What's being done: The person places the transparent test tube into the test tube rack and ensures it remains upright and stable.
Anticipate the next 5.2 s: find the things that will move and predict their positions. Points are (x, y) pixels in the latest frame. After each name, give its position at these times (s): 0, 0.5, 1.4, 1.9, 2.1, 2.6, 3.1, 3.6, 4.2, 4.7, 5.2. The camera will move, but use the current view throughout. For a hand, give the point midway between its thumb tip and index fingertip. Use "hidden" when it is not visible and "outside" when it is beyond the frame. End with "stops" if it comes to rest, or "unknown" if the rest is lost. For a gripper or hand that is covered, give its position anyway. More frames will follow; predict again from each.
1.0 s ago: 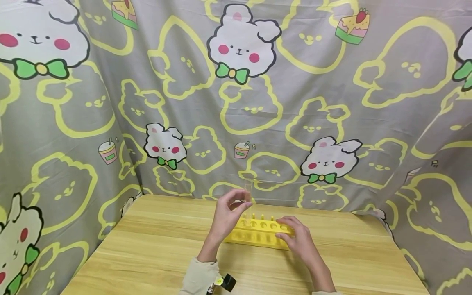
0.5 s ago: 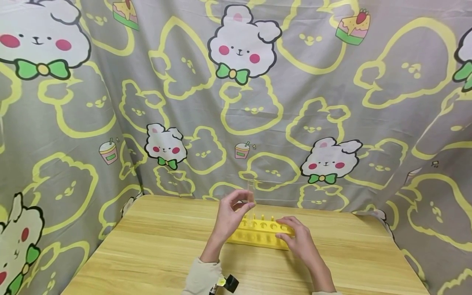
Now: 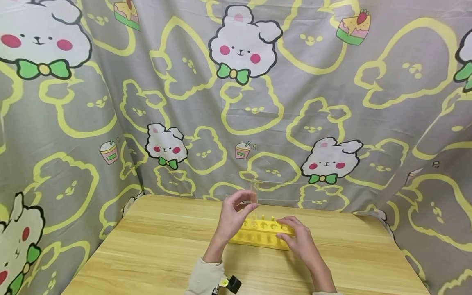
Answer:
transparent test tube: (254, 204) (256, 205) (261, 206) (264, 206) (265, 207) (265, 208) (266, 208) (266, 210) (266, 211) (265, 214) (265, 216)
left hand: (258, 201) (259, 202) (266, 203) (269, 204) (269, 204) (269, 206) (269, 207) (269, 209) (269, 210) (270, 212) (269, 214)

